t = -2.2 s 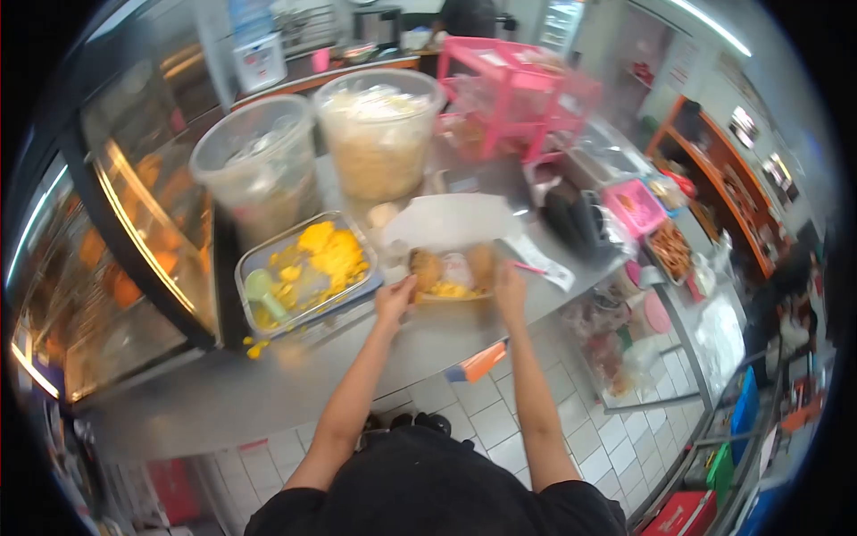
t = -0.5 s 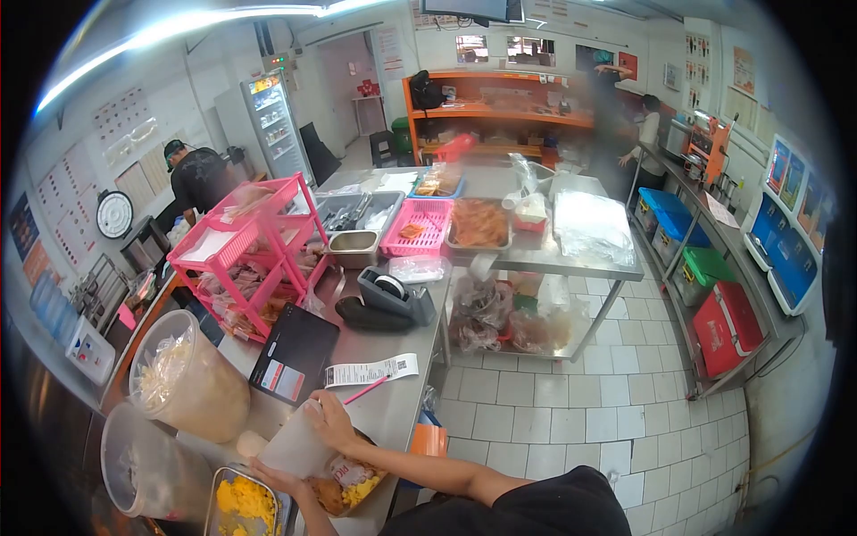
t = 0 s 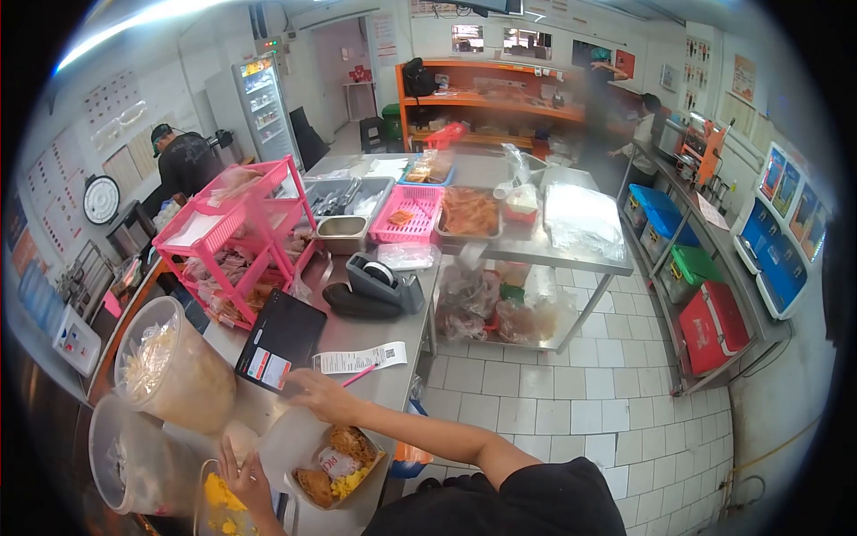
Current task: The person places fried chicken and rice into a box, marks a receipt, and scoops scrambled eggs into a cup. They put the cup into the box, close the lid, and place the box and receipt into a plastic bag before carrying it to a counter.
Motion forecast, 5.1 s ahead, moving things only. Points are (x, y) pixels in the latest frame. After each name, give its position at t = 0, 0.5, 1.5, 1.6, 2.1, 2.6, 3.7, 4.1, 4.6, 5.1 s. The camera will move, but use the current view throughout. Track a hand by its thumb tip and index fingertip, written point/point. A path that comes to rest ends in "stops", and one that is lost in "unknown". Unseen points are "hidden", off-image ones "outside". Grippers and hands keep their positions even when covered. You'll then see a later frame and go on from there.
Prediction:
left hand: (252, 459)/(252, 457) (301, 492)/(300, 486) (305, 492)/(295, 483) (314, 496)/(304, 489) (305, 500)/(292, 478) (332, 497)/(309, 465) (355, 499)/(319, 466) (356, 502)/(326, 471) (352, 502)/(324, 471) (352, 493)/(331, 469)
right hand: (307, 406)/(289, 402) (356, 437)/(335, 423) (357, 445)/(341, 426) (355, 446)/(341, 425) (355, 448)/(346, 426) (349, 473)/(321, 456) (351, 485)/(319, 454) unknown

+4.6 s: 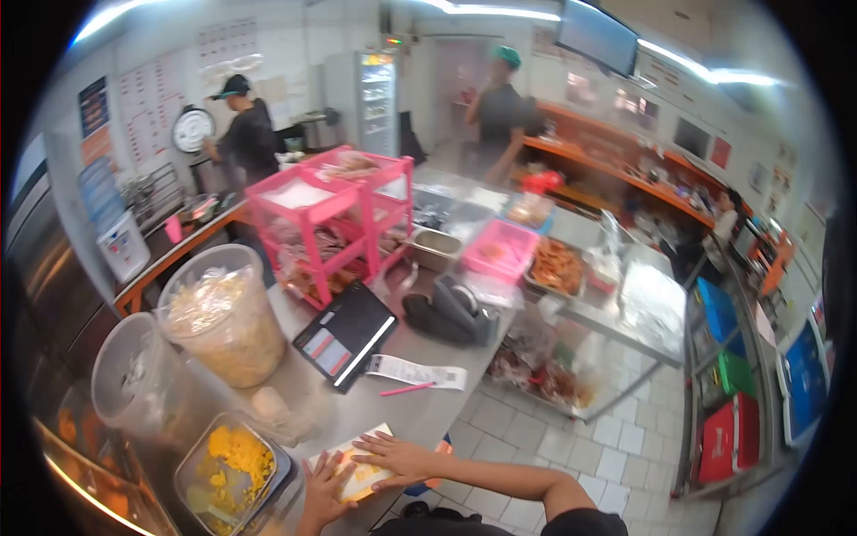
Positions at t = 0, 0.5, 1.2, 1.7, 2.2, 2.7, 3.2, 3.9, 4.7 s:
left hand: (369, 503)/(352, 466) (371, 495)/(360, 467) (372, 497)/(359, 468) (376, 505)/(362, 478) (374, 503)/(361, 480) (374, 503)/(360, 474) (368, 506)/(357, 473) (367, 504)/(356, 477) (363, 504)/(373, 494)

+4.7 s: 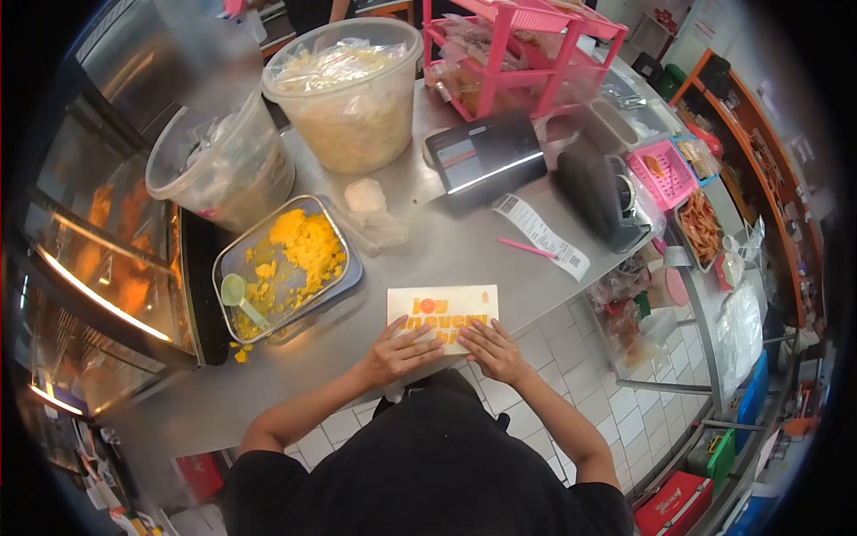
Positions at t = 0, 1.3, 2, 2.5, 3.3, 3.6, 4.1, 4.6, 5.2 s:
white and yellow printed takeaway box: (443, 319) (487, 263) stops
strip of clear tape: hidden hidden (645, 231) (643, 232) (508, 280) (510, 284) (509, 289) hidden hidden
left hand: (424, 358)/(441, 351) (505, 298)/(506, 289) (507, 295)/(507, 288) (507, 295)/(507, 289) (506, 297)/(501, 275) (509, 297)/(510, 277) (514, 295)/(512, 280) (515, 289)/(512, 284) (525, 312)/(523, 284)
right hand: (469, 356)/(462, 334) (639, 210)/(629, 225) (656, 235)/(652, 241) (647, 241)/(648, 246) (512, 277)/(510, 292) (510, 279)/(518, 293) (511, 286)/(514, 298) (507, 294)/(517, 298) (630, 364)/(627, 361)

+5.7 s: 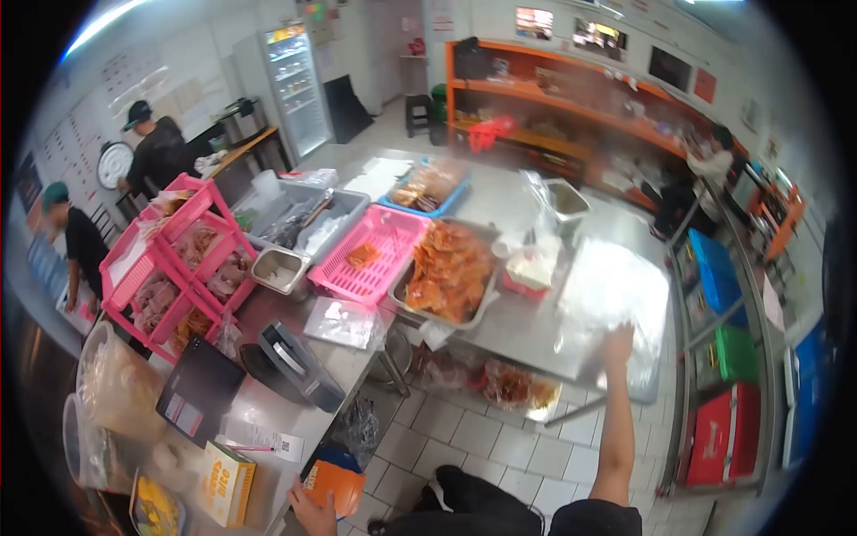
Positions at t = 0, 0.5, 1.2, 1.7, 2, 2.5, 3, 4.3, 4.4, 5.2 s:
clear plastic carrier bag: (613, 297) (613, 297) (608, 301) (599, 317) (361, 495) (345, 524) (390, 504) (339, 504) (337, 509) (337, 514)
left hand: (334, 496)/(300, 480) (396, 500)/(378, 486) (377, 516)/(360, 508) (352, 535)/(336, 523) (347, 512)/(352, 494) outside/(382, 530) outside/(354, 515) (290, 516)/(288, 516) (275, 525)/(275, 520) outside
right hand: (608, 336)/(619, 325) (609, 338)/(615, 334) (610, 307)/(613, 305) (598, 312)/(601, 311) (353, 515)/(346, 508) (352, 519)/(326, 506) (380, 476)/(370, 470) (395, 496)/(402, 489) (392, 481)/(397, 472) (347, 458)/(353, 452)

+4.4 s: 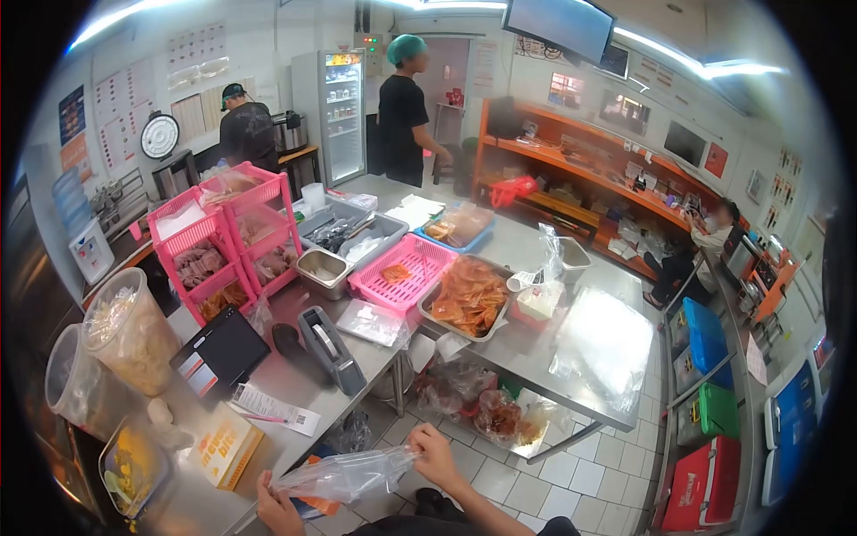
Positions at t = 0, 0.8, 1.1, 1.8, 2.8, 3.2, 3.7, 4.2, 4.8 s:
white and yellow printed takeaway box: (228, 446) (228, 446) (228, 446) (228, 446) (228, 446) (228, 446) (223, 446) (234, 522) (216, 479)
clear plastic carrier bag: (348, 476) (342, 484) (300, 492) (322, 496) outside (199, 518) (149, 528) (166, 477) (220, 457)
left hand: (281, 486)/(281, 481) (320, 523)/(312, 527) (286, 506)/(267, 497) outside outside outside outside (178, 517)/(143, 490) (200, 492)/(201, 479)
right hand: (405, 454)/(412, 445) (367, 429)/(372, 425) (325, 453)/(319, 444) (367, 417)/(371, 408) (258, 503)/(235, 484) (226, 456)/(207, 439) (244, 471)/(193, 450) (260, 526)/(191, 524) (240, 498)/(188, 487)

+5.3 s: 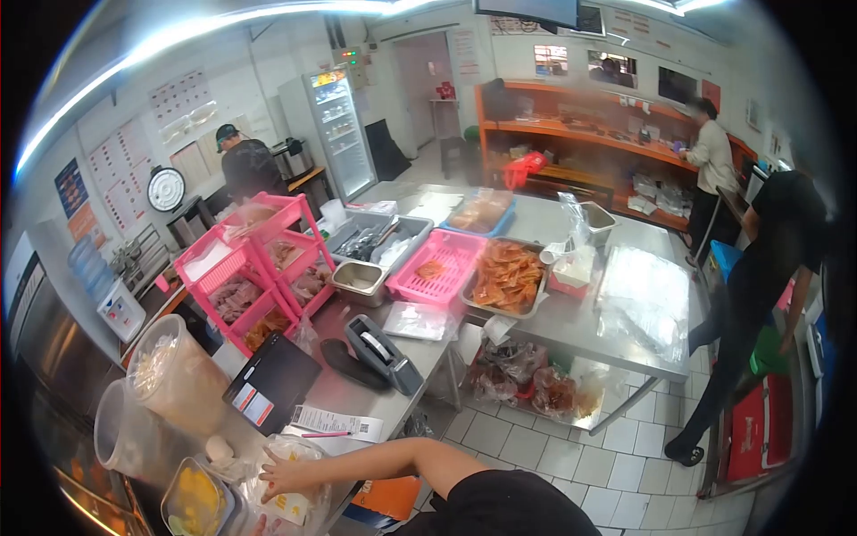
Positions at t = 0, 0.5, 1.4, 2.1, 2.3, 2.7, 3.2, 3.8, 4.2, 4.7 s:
white and yellow printed takeaway box: (288, 488) (306, 477) stops
clear plastic carrier bag: (284, 480) (256, 483) (260, 475) (252, 459) (248, 453) (235, 466) (244, 509) (268, 467) (278, 455) (291, 468)
thin disposable plastic glove: hidden hidden (392, 237) (390, 256) (389, 251) (191, 341) (269, 492) hidden hidden hidden
left hand: outside/(269, 523) (217, 524)/(198, 494) (212, 513)/(200, 497) (183, 465)/(164, 463) (192, 467)/(168, 462) (197, 484)/(168, 471) outside (276, 480)/(226, 455) (260, 441)/(254, 446) (286, 428)/(272, 413)
right hand: (313, 498)/(269, 504) (251, 425)/(242, 422) (363, 262)/(368, 261) (401, 251)/(399, 250) (393, 228)/(392, 228) (234, 364)/(228, 363) (296, 497)/(295, 489) (234, 463)/(224, 453) (307, 493)/(263, 434) (293, 494)/(278, 485)

